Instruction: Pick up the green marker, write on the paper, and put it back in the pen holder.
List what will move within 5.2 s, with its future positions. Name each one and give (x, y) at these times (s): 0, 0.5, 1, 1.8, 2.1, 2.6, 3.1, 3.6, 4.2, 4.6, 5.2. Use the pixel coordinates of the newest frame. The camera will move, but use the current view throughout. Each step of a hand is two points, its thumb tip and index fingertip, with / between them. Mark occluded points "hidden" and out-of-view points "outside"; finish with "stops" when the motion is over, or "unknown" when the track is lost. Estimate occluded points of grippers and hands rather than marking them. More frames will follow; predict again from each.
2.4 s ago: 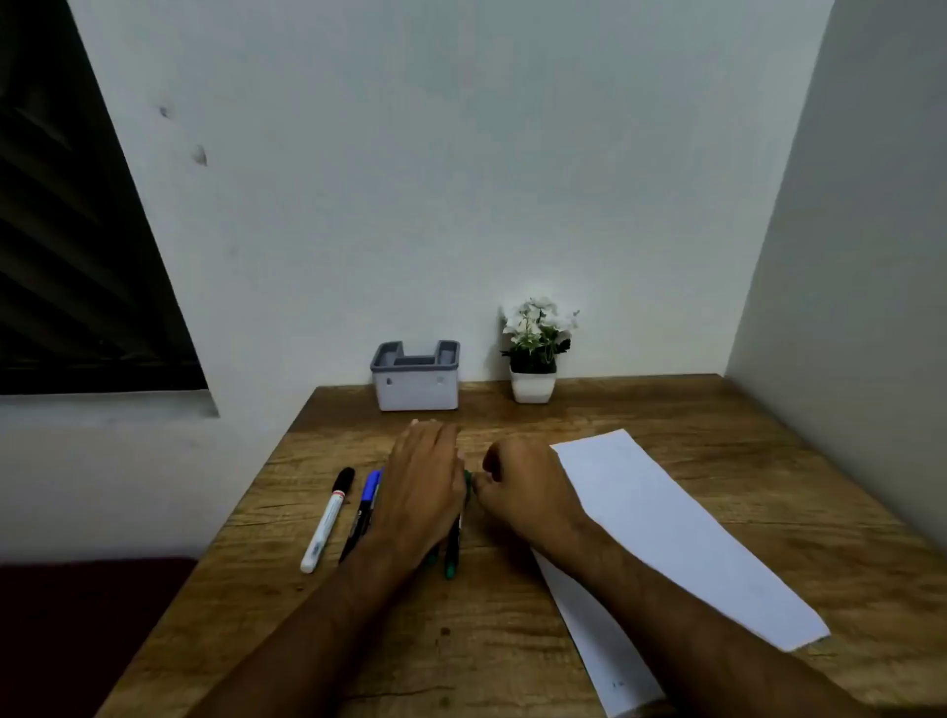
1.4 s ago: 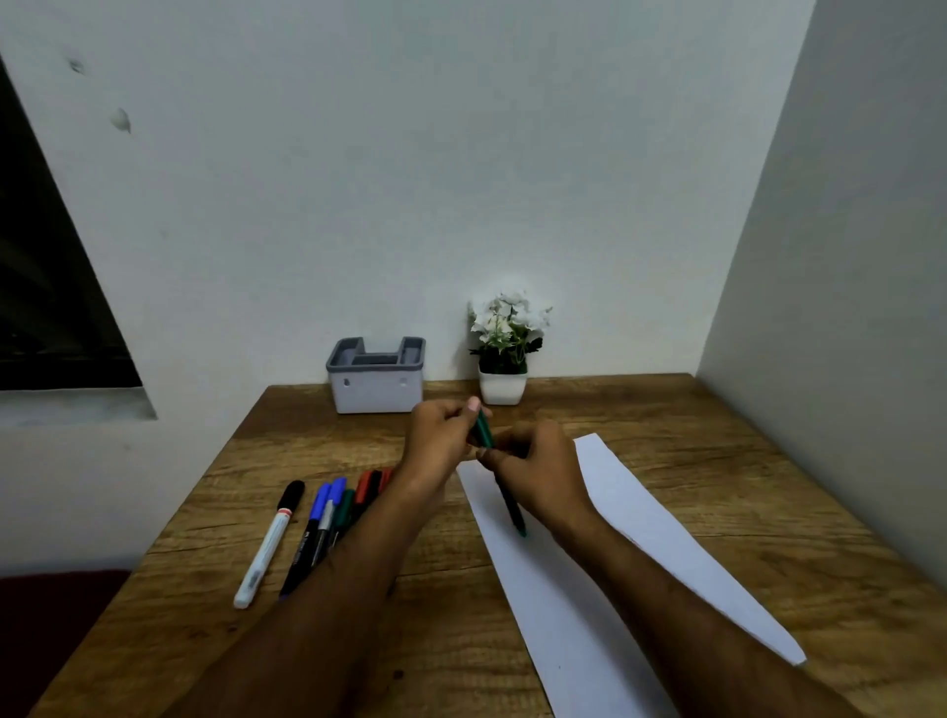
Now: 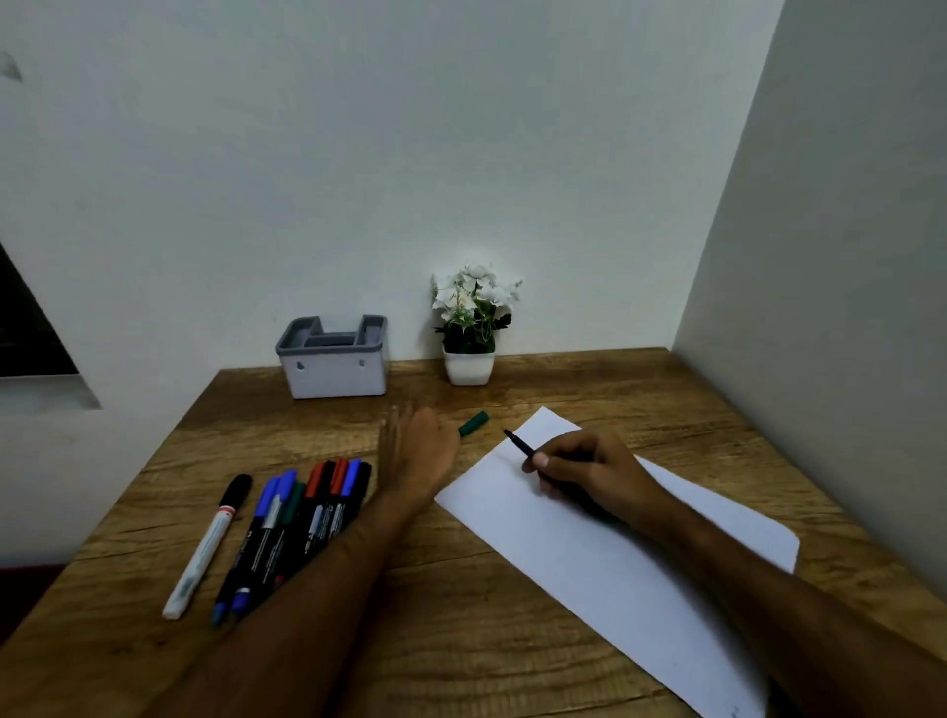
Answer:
green marker: (555, 471) (531, 465) (528, 438) (516, 451) (515, 453) (512, 455) (518, 445) (520, 443) (548, 433) (559, 391) (567, 392)
green marker cap: (473, 423) (473, 423) (473, 423) (473, 423) (473, 423) (473, 423) (473, 423) (473, 423) (473, 423) (475, 424) (476, 403)
left hand: (440, 423)/(438, 436) (460, 467)/(445, 422) (460, 466)/(446, 423) (446, 473)/(449, 424) (446, 472)/(449, 423) (447, 475)/(447, 425) (446, 475)/(447, 425) (446, 474)/(448, 426) (447, 473)/(447, 422) (460, 424)/(457, 434) (472, 407)/(479, 407)
right hand: (539, 459)/(526, 468) (521, 433)/(504, 411) (492, 441)/(489, 444) (484, 471)/(483, 482) (481, 474)/(474, 484) (476, 474)/(471, 484) (489, 463)/(489, 476) (489, 459)/(487, 474) (514, 446)/(506, 459) (526, 404)/(519, 405) (541, 386)/(529, 387)

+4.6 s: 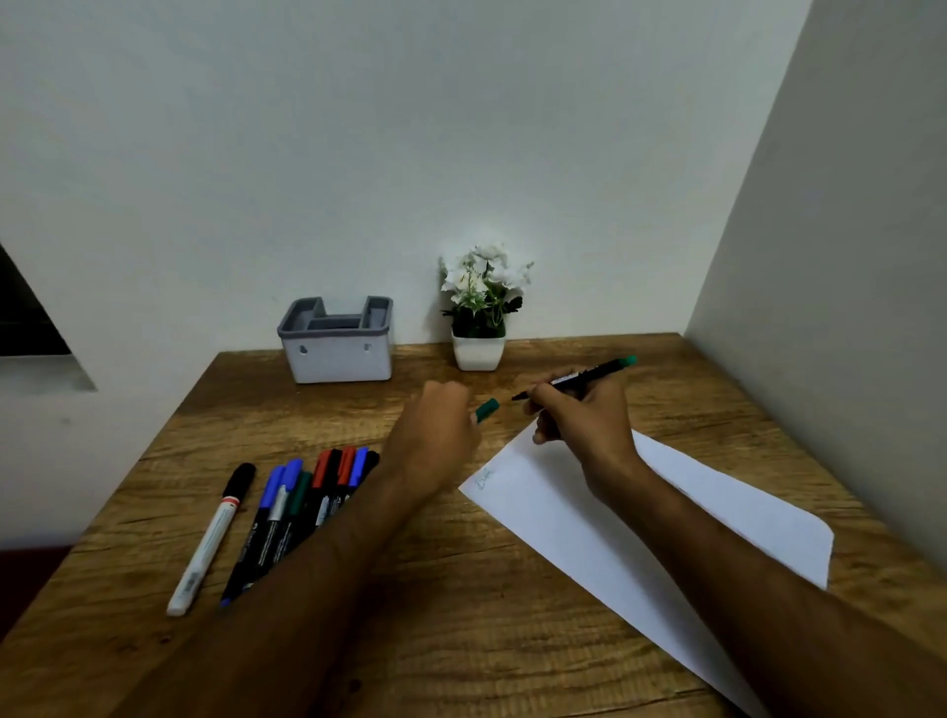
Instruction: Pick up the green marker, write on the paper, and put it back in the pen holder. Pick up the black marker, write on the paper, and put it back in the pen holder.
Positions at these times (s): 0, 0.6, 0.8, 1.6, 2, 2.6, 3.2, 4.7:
green marker: (577, 379) (584, 380) (570, 385) (544, 401) (525, 390) (401, 317) (371, 280) (370, 308)
green marker cap: (485, 410) (486, 388) (483, 392) (488, 398) (470, 384) (360, 274) (356, 235) (371, 290)
black marker: (368, 468) (368, 468) (368, 468) (368, 468) (368, 468) (368, 468) (368, 468) (338, 544)
left hand: (471, 411)/(468, 422) (482, 393)/(490, 393) (475, 384)/(477, 379) (479, 411)/(484, 401) (455, 393)/(456, 379) (375, 285)/(356, 267) (366, 249)/(354, 229) (364, 458)/(361, 443)
right hand: (542, 392)/(534, 393) (557, 373)/(545, 374) (543, 379)/(539, 380) (510, 393)/(513, 391) (487, 382)/(491, 379) (415, 400)/(427, 378) (394, 334)/(401, 331) (357, 478)/(391, 468)

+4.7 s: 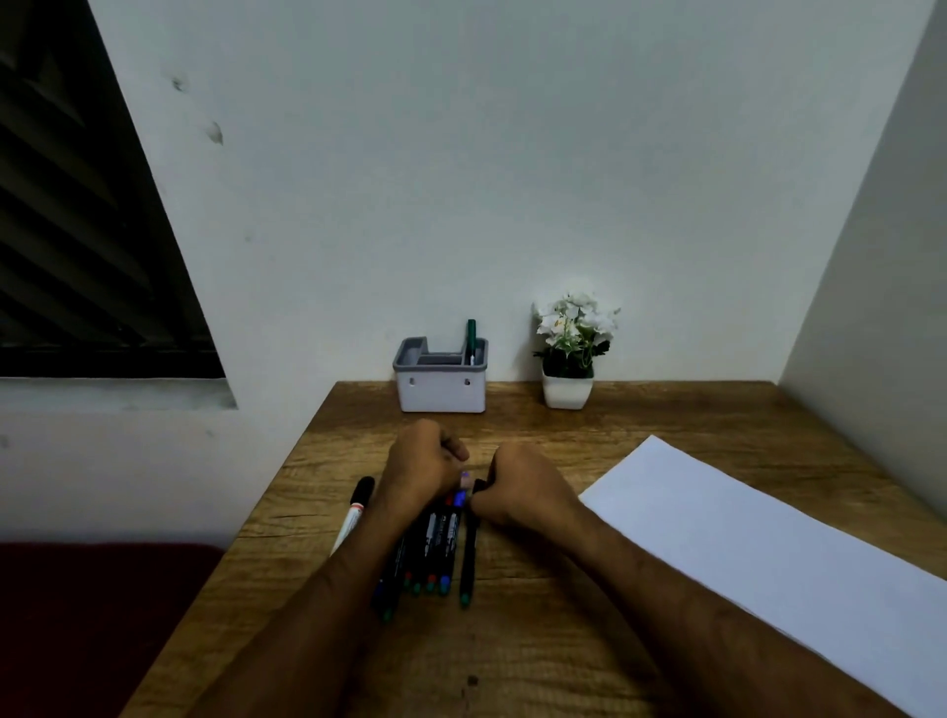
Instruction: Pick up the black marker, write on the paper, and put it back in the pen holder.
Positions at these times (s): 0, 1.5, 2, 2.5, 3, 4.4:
black marker: (471, 545) (656, 463) (682, 439) (653, 465) (639, 460) (651, 456)
black marker cap: (478, 493) (553, 453) stops
left hand: (467, 480)/(466, 466) (570, 435)/(550, 441) (549, 481)/(524, 457) (559, 492)/(528, 445) (567, 497)/(529, 447) (561, 493)/(530, 448)
right hand: (464, 498)/(493, 491) (625, 442)/(619, 418) (632, 441)/(626, 453) (606, 482)/(596, 476) (598, 483)/(593, 485) (611, 471)/(607, 476)

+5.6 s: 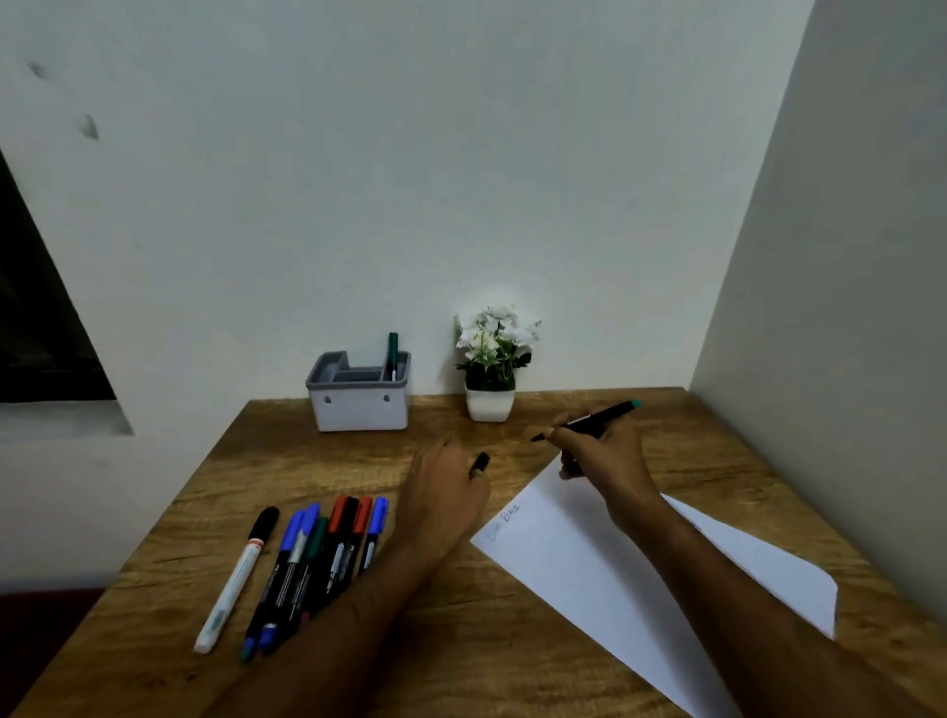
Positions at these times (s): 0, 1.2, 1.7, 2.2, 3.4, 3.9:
black marker: (589, 420) (546, 420) (538, 429) (482, 407) (391, 347) (387, 349)
black marker cap: (479, 465) (466, 424) (485, 424) (430, 397) (391, 333) (387, 331)
left hand: (473, 469)/(464, 472) (462, 426)/(459, 421) (489, 432)/(485, 421) (455, 407)/(451, 398) (405, 347)/(389, 338) (382, 361)/(375, 349)
right hand: (554, 431)/(554, 430) (532, 412)/(526, 415) (524, 423)/(523, 426) (466, 410)/(471, 402) (418, 399)/(425, 406) (417, 411)/(415, 412)

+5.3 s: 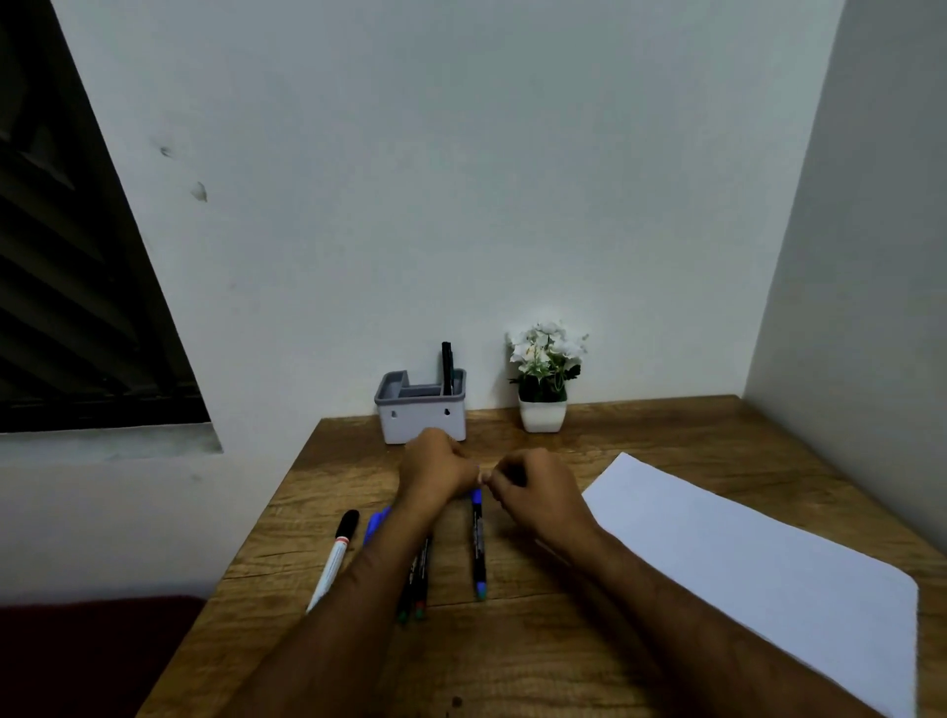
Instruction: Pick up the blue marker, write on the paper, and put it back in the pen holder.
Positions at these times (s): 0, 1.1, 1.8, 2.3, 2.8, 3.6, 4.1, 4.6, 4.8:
blue marker: (478, 542) (620, 481) (626, 435) (626, 464) (621, 468) (628, 465) stops
blue marker cap: (476, 496) (533, 472) stops
left hand: (479, 474)/(473, 470) (546, 464)/(535, 456) (532, 495)/(514, 480) (544, 505)/(504, 464) stops
right hand: (484, 471)/(488, 487) (616, 454)/(602, 433) (609, 452)/(607, 462) (597, 481)/(588, 480) (596, 486)/(593, 494) (597, 483)/(599, 492) stops

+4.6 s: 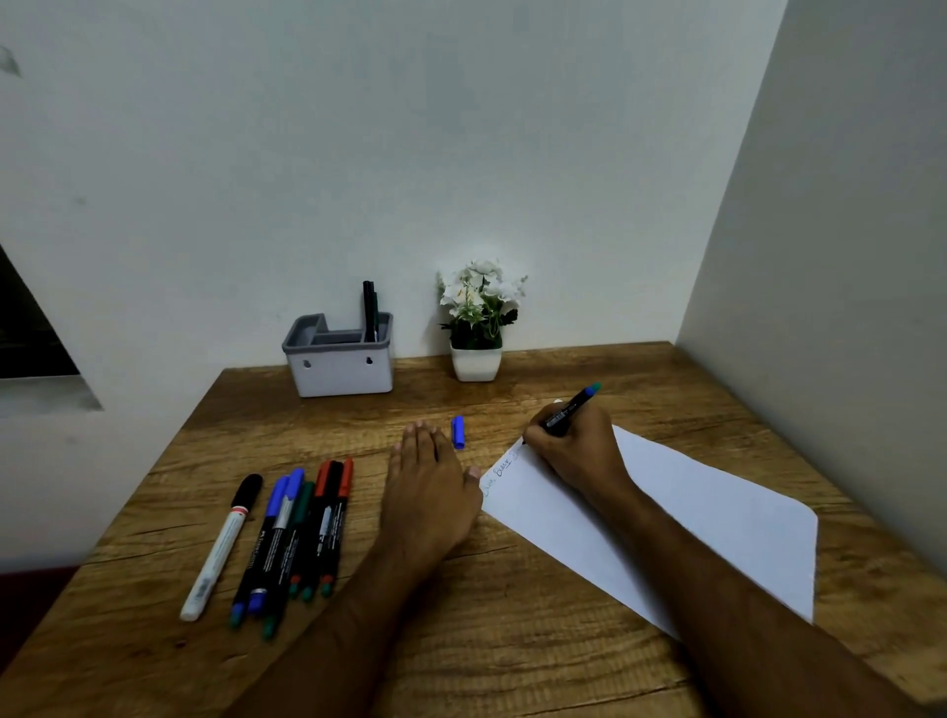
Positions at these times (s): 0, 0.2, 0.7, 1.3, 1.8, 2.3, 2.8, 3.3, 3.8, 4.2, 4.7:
blue marker: (564, 412) (566, 411) (576, 401) (570, 393) (558, 389) (538, 393) (530, 392) (519, 389) (463, 370) (338, 320) (335, 289)
blue marker cap: (457, 431) (457, 431) (457, 431) hidden hidden (465, 377) (470, 379) (475, 374) (423, 355) (314, 280) (329, 257)
left hand: (473, 460)/(436, 419) (472, 460)/(435, 420) (473, 460)/(434, 418) (471, 434)/(455, 421) (458, 421)/(463, 427) (460, 377)/(458, 372) (467, 380)/(467, 374) (473, 377)/(471, 371) (446, 371)/(435, 354) (341, 297)/(320, 287) (347, 272)/(328, 265)
right hand: (534, 431)/(535, 441) (533, 430)/(531, 437) (544, 414)/(541, 414) (562, 387)/(544, 380) (552, 383)/(541, 372) (540, 392)/(535, 388) (535, 392)/(530, 388) (519, 387)/(512, 389) (470, 370)/(465, 365) (408, 393)/(415, 384) (389, 369)/(390, 373)

